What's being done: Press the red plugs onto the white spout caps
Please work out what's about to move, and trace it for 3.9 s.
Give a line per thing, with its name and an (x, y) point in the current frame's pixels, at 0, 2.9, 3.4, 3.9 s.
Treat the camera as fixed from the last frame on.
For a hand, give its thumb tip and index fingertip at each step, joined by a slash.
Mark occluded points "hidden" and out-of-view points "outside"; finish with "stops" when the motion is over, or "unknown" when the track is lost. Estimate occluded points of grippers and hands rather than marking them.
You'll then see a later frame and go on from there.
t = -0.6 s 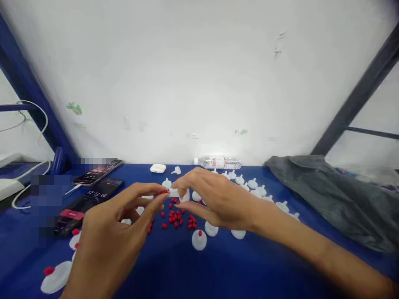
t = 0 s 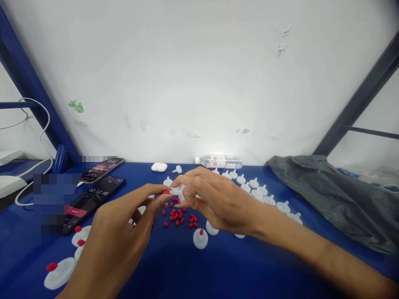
right hand: (190, 194)/(188, 212) (187, 208)/(179, 195) (181, 203)/(182, 194) (182, 203)/(183, 197)

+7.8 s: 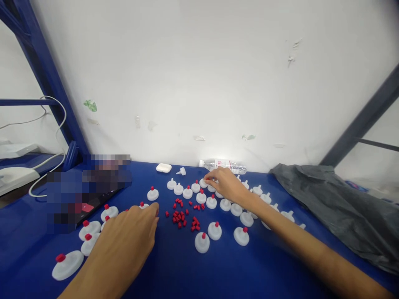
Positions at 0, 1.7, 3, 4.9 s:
white spout cap: (178, 189) (178, 184) (170, 201) (179, 184)
right hand: (204, 183)/(206, 180) (176, 183)/(171, 187) (201, 194)/(202, 189) (188, 179)/(197, 192)

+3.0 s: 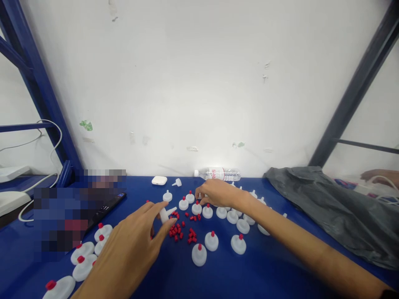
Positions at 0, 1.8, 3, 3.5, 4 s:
white spout cap: (166, 214) (174, 195) hidden hidden hidden
white spout cap: (177, 183) (177, 183) (177, 184) (199, 203) (199, 221)
left hand: (170, 215)/(166, 203) (173, 208)/(166, 186) unknown
right hand: (197, 204)/(198, 199) (180, 190)/(190, 202) (174, 185)/(177, 181) (200, 208)/(193, 198) (199, 229)/(193, 213)

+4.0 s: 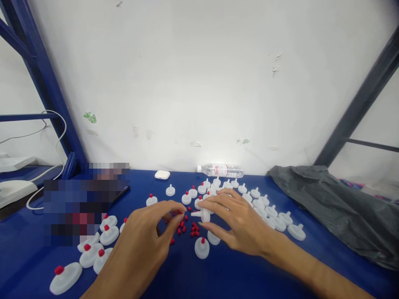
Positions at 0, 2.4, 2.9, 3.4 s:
white spout cap: (170, 191) (170, 191) (191, 202) (202, 225)

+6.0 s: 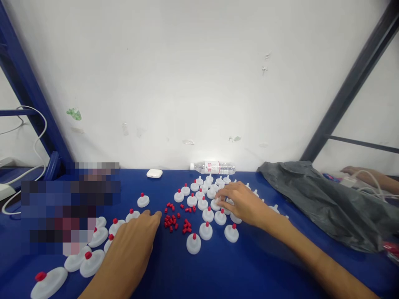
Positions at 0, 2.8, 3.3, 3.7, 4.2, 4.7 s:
white spout cap: hidden (223, 197) (218, 186) (208, 227) (206, 227) (200, 226)
small red plug: hidden hidden (178, 215) (196, 225) (194, 223) hidden
left hand: (140, 233)/(158, 223) (150, 229)/(165, 226) (167, 218)/(171, 226) (192, 226)/(195, 231) (191, 225)/(192, 230) (177, 237)/(194, 243)
right hand: (216, 202)/(217, 203) (222, 192)/(220, 196) (220, 186)/(216, 186) (201, 251)/(200, 221) (200, 248)/(194, 218) (201, 248)/(194, 231)

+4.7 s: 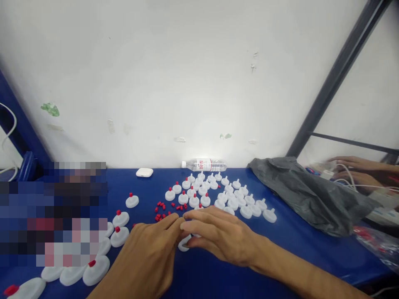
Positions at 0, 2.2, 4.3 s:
left hand: (166, 236)/(183, 241) (150, 216)/(158, 220) (128, 232)/(154, 207)
right hand: (190, 246)/(183, 229) (217, 186)/(219, 188) (215, 187)/(215, 185)

